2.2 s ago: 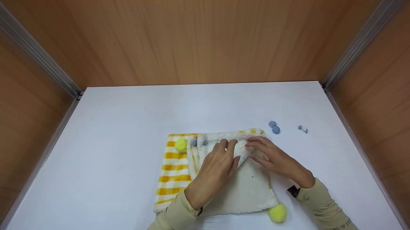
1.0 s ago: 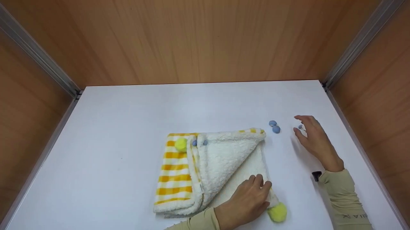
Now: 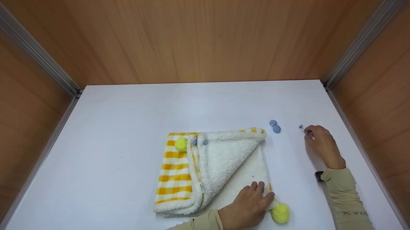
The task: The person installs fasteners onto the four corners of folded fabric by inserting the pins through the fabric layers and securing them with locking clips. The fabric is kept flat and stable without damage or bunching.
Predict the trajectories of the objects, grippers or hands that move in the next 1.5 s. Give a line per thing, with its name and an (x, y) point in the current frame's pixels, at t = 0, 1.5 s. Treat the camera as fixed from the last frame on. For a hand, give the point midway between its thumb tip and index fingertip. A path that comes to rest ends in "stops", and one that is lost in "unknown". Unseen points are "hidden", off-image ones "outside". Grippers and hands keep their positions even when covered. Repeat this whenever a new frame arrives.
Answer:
left hand: (264, 202) (248, 170)

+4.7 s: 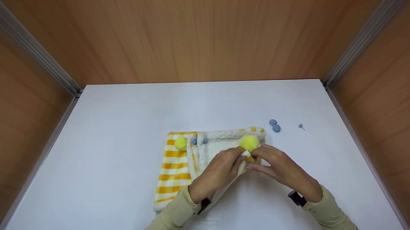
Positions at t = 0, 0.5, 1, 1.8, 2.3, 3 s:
left hand: (243, 159) (246, 161) (247, 163) (247, 136) (259, 126) (275, 124)
right hand: (246, 164) (247, 167) (248, 166) (249, 173) (247, 175) (249, 179)

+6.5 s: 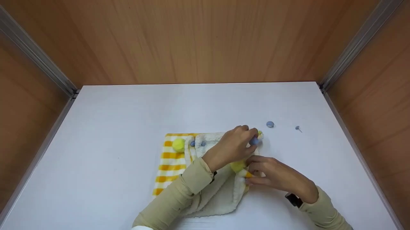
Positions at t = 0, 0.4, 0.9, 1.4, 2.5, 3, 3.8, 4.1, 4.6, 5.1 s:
round blue locking clip: (254, 141) (246, 148) (239, 153) (229, 149) (236, 166) stops
left hand: (253, 142) (246, 149) (238, 155) (229, 150) (237, 169) stops

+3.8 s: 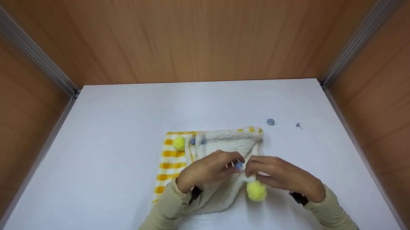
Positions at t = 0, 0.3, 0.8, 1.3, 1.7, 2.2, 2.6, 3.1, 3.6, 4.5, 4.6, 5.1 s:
round blue locking clip: (238, 165) (238, 166) (238, 166) (238, 166) (241, 167) (243, 171) (242, 171) (245, 174) (254, 189) (261, 197) (262, 198) (265, 203)
left hand: (239, 167) (238, 168) (240, 168) (239, 169) (243, 171) (245, 175) (244, 178) (247, 179) (253, 192) (266, 213) (267, 215) (254, 183)
right hand: (249, 176) (250, 175) (250, 176) (249, 176) (250, 177) (251, 177) (249, 176) (251, 181) (261, 193) (266, 194) (263, 192) (248, 166)

